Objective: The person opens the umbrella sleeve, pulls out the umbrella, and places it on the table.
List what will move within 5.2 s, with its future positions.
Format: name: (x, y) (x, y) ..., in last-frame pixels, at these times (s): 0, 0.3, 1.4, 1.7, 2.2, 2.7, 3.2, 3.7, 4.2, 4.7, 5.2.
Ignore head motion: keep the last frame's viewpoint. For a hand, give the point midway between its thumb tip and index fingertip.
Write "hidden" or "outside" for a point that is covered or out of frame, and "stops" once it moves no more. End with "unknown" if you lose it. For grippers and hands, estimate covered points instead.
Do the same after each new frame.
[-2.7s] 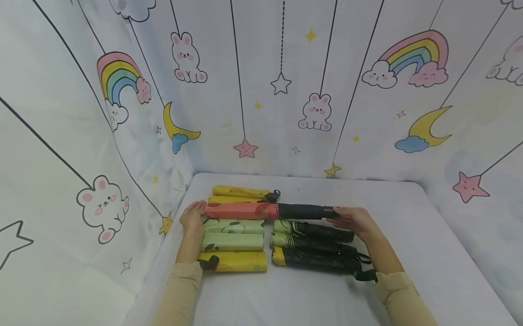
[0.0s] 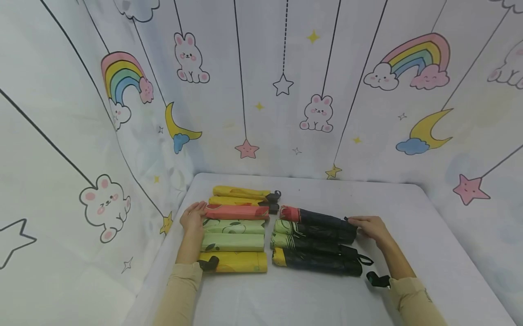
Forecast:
black folded umbrella with yellow tip: (273, 209) (273, 209) (273, 209) (273, 209) (273, 209) (269, 207) (267, 208) (266, 202) stops
left hand: (202, 207) (202, 205) (204, 197) (205, 197) (207, 196) stops
right hand: (353, 220) (349, 211) (301, 203) (294, 205) (286, 207) (277, 208) (277, 213) (274, 204) (276, 202) stops

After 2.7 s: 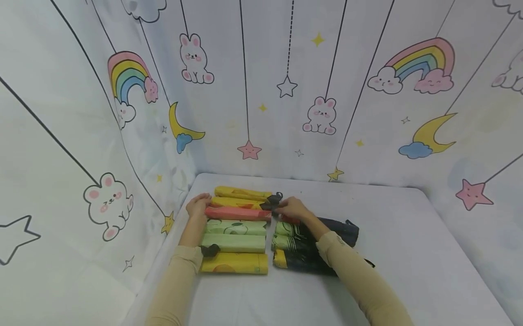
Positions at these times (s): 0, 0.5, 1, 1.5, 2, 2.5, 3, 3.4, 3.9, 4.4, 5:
black folded umbrella with yellow tip: (270, 208) (269, 209) (268, 203) (268, 202) (269, 201) (270, 201) (271, 200) (272, 200) (273, 200) (275, 200) (278, 201)
right hand: (279, 209) (279, 215) (276, 205) (278, 203) (280, 202) (281, 201) (285, 200) (287, 200) (290, 200) (293, 200) (296, 200)

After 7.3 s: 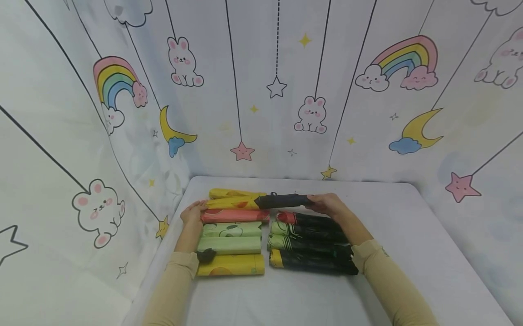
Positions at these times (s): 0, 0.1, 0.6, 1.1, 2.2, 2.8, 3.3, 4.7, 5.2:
black folded umbrella with yellow tip: (283, 201) (284, 201) (287, 202) (292, 203) (303, 205) (310, 207) (310, 208) (315, 211) (315, 211)
right hand: (310, 199) (310, 199) (315, 200) (321, 201) (336, 203) (343, 206) (345, 208) (314, 196) (293, 195)

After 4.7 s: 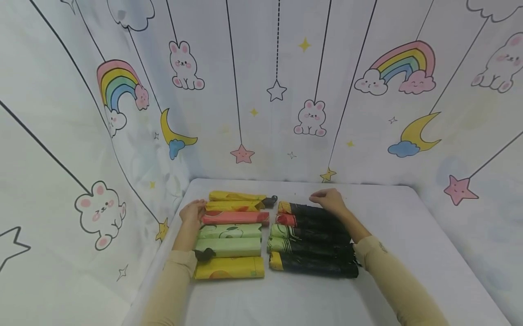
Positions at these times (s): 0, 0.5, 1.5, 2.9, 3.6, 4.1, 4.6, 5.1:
black folded umbrella with yellow tip: (269, 202) (269, 202) (270, 202) (268, 196) (266, 194) (267, 193) (269, 191) (272, 190)
left hand: (202, 201) (203, 199) (205, 192) (209, 193) stops
right hand: (314, 198) (293, 197) (276, 199) (270, 197) (269, 191) (272, 189) (276, 187) (282, 182)

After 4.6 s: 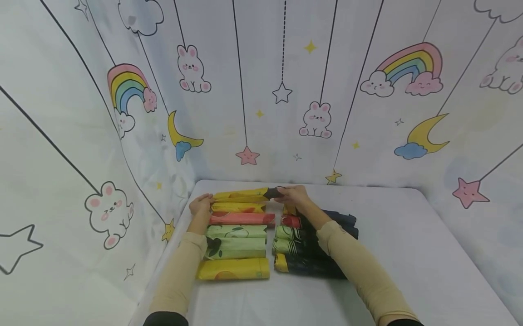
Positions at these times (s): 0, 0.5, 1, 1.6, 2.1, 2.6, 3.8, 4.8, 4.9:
black folded umbrella with yellow tip: (274, 193) (277, 191) (280, 190) (282, 189) (284, 189) (283, 189) (287, 189) stops
right hand: (281, 189) (287, 184) (294, 184) (299, 183) (300, 183) (302, 182) (310, 182) (317, 182) (317, 182)

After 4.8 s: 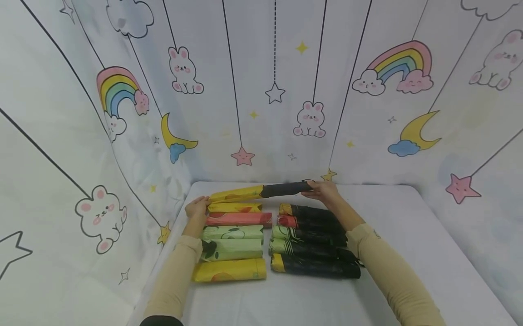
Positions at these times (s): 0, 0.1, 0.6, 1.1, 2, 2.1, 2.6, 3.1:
black folded umbrella with yellow tip: (286, 188) (286, 189) (289, 189) (292, 189) (298, 191) (301, 191) (310, 196) (313, 200)
right hand: (311, 181) (312, 181) (316, 181) (319, 183) (331, 186) (332, 186) (341, 190) (347, 197)

